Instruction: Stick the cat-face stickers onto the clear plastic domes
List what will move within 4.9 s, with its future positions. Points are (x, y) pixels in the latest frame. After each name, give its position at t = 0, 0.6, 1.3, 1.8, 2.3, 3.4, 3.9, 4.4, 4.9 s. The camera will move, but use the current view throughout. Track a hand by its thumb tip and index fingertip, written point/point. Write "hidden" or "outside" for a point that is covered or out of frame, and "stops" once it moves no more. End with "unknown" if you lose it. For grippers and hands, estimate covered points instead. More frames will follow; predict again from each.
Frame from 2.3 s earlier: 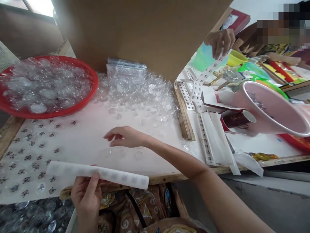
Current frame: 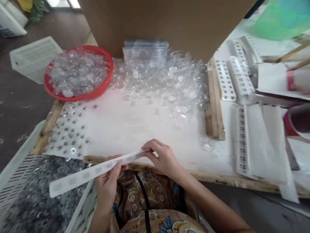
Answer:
white strip of cat-face stickers: (101, 170) (102, 168) (105, 209) (102, 172) (108, 160) (99, 163) (88, 165) (86, 174) (82, 174)
translucent white cover strip: (101, 169) (98, 166) (96, 210) (108, 144) (275, 117) (242, 137) hidden hidden hidden
cat-face sticker: hidden hidden hidden hidden (148, 153) (147, 150) (130, 144) (117, 137) (115, 135)
cat-face sticker: hidden hidden hidden hidden (141, 155) (139, 154) (122, 150) (120, 161) (117, 159)
cat-face sticker: hidden hidden hidden hidden (133, 155) (131, 156) (114, 154) (112, 164) (108, 163)
cat-face sticker: hidden hidden hidden hidden (124, 157) (121, 158) (105, 157) (103, 167) (100, 166)
cat-face sticker: hidden hidden hidden hidden (114, 159) (111, 160) (95, 162) (94, 170) (90, 170)
cat-face sticker: hidden hidden hidden hidden (104, 161) (100, 163) (85, 166) (83, 174) (80, 174)
cat-face sticker: hidden hidden hidden (101, 173) (92, 164) (87, 167) (73, 172) (72, 179) (68, 179)
cat-face sticker: hidden hidden hidden (87, 178) (80, 167) (74, 170) (61, 177) (59, 184) (56, 184)
cat-face sticker: hidden hidden hidden (70, 184) hidden (58, 174) (49, 183) (45, 189) (41, 190)
left hand: (119, 163)/(119, 156) (118, 162)/(120, 156) (127, 173)/(126, 169) (127, 165)/(129, 161) (124, 158)/(123, 154) (120, 159)/(121, 153) (108, 157)/(108, 154) (105, 166)/(108, 161) (101, 165)/(106, 163)
right hand: (144, 151)/(140, 151) (143, 148)/(140, 148) (140, 159)/(136, 159) (141, 148)/(143, 153) (289, 132)/(286, 135) (145, 153)/(141, 150) (132, 142)/(131, 145) (118, 136)/(118, 137) (119, 131)/(115, 129)

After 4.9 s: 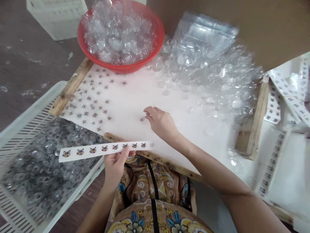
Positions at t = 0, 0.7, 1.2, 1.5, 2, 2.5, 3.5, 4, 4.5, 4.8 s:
white strip of cat-face stickers: (107, 149) (111, 147) (113, 148) (116, 148) (111, 148) (121, 149) (122, 146) (126, 144) stops
cat-face sticker: (143, 144) (159, 128) (154, 126) (153, 129) (150, 136) (143, 129) stops
cat-face sticker: (135, 146) (139, 145) (140, 146) (143, 147) (140, 148) (155, 146) (158, 120) stops
cat-face sticker: (125, 146) (129, 145) (131, 146) (133, 147) (130, 148) (137, 147) (138, 146) (144, 145) (170, 120) (163, 121)
cat-face sticker: (115, 147) (120, 146) (121, 147) (124, 148) (121, 148) (128, 148) (129, 145) (133, 143) stops
cat-face sticker: (105, 148) (109, 148) (111, 147) (114, 149) (109, 148) (117, 148) (119, 144) (123, 143) stops
cat-face sticker: (93, 150) (98, 149) (99, 148) (102, 150) (98, 149) (106, 149) (108, 143) (113, 142) stops
cat-face sticker: (80, 151) (86, 151) (87, 149) (90, 151) (85, 150) (95, 150) (97, 142) (102, 140) stops
cat-face sticker: (66, 153) (72, 152) (74, 150) (76, 152) (72, 150) (83, 150) (85, 141) (91, 137) (93, 136) (93, 136)
left hand: (129, 146)/(130, 144) (134, 146)/(134, 144) (135, 147)/(135, 143) (137, 149)/(137, 144) (133, 149)/(134, 144) (139, 148)/(140, 145) (139, 148)/(135, 137) (133, 145)/(136, 136) stops
right hand: (148, 116)/(143, 113) (161, 127)/(162, 129) (158, 126)/(153, 123) (156, 131)/(152, 130) (156, 134)/(152, 137) (156, 142)/(153, 146) (161, 119)/(155, 116) (149, 146)/(145, 150) (172, 120)/(173, 122) (166, 121)/(163, 120)

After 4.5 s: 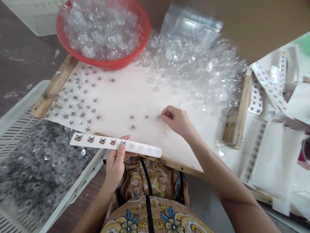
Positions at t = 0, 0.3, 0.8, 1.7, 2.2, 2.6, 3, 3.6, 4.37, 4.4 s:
white strip of cat-face stickers: (116, 144) (116, 143) (122, 144) (127, 145) (126, 146) (134, 146) (131, 144) (134, 145) (135, 144) (138, 146)
cat-face sticker: (159, 116) (153, 118) stops
cat-face sticker: (123, 142) (123, 142) (130, 143) (164, 134) (155, 132) (147, 131) stops
cat-face sticker: (113, 142) (113, 141) (122, 142) (125, 143) (122, 144) (133, 145) (173, 126) (162, 128) (159, 130) (159, 130)
cat-face sticker: (102, 141) (102, 140) (111, 141) (116, 141) (113, 143) (124, 143) (120, 141) (124, 141) (136, 144) (142, 140)
cat-face sticker: (91, 139) (91, 139) (99, 139) (105, 139) (101, 141) (114, 143) (110, 139) (114, 139) (120, 139) (119, 139)
cat-face sticker: (78, 138) (78, 137) (86, 138) (94, 137) (90, 139) (103, 140) (99, 137) (103, 137) (110, 137) (109, 137)
left hand: (122, 144)/(128, 137) (123, 144)/(127, 135) (123, 147)/(123, 132) (123, 144)/(125, 141) (121, 146)/(118, 134) (122, 146)/(128, 138) (117, 143)/(125, 137) (121, 143)/(129, 138) (123, 142)/(133, 148) (122, 142)/(132, 148)
right hand: (161, 117)/(162, 118) (156, 118)/(153, 117) (134, 142)/(131, 144) (166, 135)/(168, 136) (146, 130)/(142, 127) (136, 146)/(130, 149) (174, 124)/(177, 127) (166, 127)/(165, 123) (141, 140)/(140, 144) (144, 138)/(144, 141)

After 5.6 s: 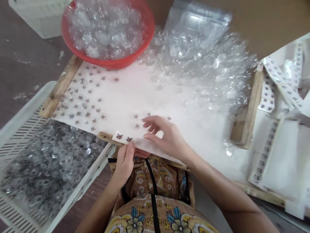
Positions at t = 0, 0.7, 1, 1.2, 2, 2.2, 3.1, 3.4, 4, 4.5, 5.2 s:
white strip of cat-face stickers: (147, 146) (150, 147) (149, 146) (150, 147) (148, 148) (148, 146) (149, 147) (146, 192) (106, 136) (105, 142) (104, 141)
cat-face sticker: (129, 139) (171, 101) (166, 105) (165, 105) (172, 112) (172, 112) (172, 112) (172, 112) (172, 112) (172, 112) hidden
cat-face sticker: (119, 137) (120, 136) (120, 136) (120, 135) (121, 134) (139, 121) (156, 107) stops
cat-face sticker: hidden hidden hidden hidden hidden hidden hidden hidden hidden (147, 129) (152, 97)
left hand: (132, 143)/(143, 150) (145, 146)/(146, 150) (145, 145)/(146, 149) (145, 145)/(146, 149) (143, 146)/(140, 149) (144, 144)/(144, 151) (138, 145)/(141, 148) (137, 151)/(137, 153) (132, 139)/(134, 138) (129, 136)/(128, 131) (128, 138)/(129, 137)
right hand: (145, 133)/(143, 123) (172, 101)/(175, 103) (168, 104)/(170, 104) (168, 105)/(168, 105) (125, 135)/(122, 138) (141, 119)/(141, 122) (163, 104)/(158, 102) (136, 132)/(129, 137) (145, 137)/(142, 133) (149, 127)/(146, 130) (155, 98)/(156, 98)

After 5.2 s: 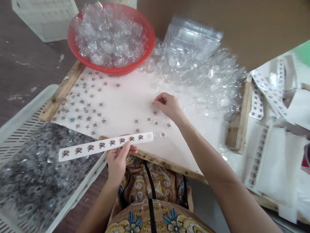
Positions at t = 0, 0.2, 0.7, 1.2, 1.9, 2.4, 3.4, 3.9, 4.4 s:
white strip of cat-face stickers: (107, 144) (108, 143) (108, 144) (109, 144) (85, 162) (106, 152) (108, 149) (106, 151) (105, 149)
cat-face sticker: (154, 103) (154, 103) (147, 105) (148, 106) hidden hidden hidden hidden hidden
left hand: (130, 142)/(131, 141) (130, 142)/(131, 141) (131, 143)/(131, 143) (131, 143)/(132, 144) (112, 156)/(110, 151) (134, 152)/(130, 145) (132, 148)/(130, 144) (129, 149)/(130, 144) (128, 149)/(128, 144)
right hand: (156, 103)/(157, 104) (155, 103)/(155, 103) (151, 102)/(147, 101) (153, 130)/(157, 105) (82, 127)/(78, 106) (187, 114)/(204, 101) (157, 117)/(153, 112) (157, 119)/(152, 118) (146, 121)/(144, 117)

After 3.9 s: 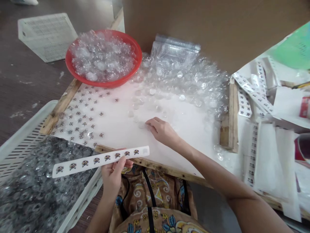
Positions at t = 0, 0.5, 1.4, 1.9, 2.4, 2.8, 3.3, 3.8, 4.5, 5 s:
white strip of cat-face stickers: (102, 160) (101, 159) (101, 159) (100, 160) (100, 160) (96, 163) stops
left hand: (124, 157)/(125, 152) (123, 157)/(124, 152) (123, 156)/(123, 152) (123, 157)/(123, 153) (121, 157)/(122, 152) (119, 159)/(119, 153) stops
right hand: (150, 125)/(146, 124) (140, 128)/(137, 124) (147, 116)/(147, 118) (136, 127)/(131, 122) (140, 116)/(141, 111) (131, 122)/(130, 122) (128, 118)/(121, 114) (130, 120)/(128, 111) (126, 125)/(122, 118) (135, 110)/(133, 112)

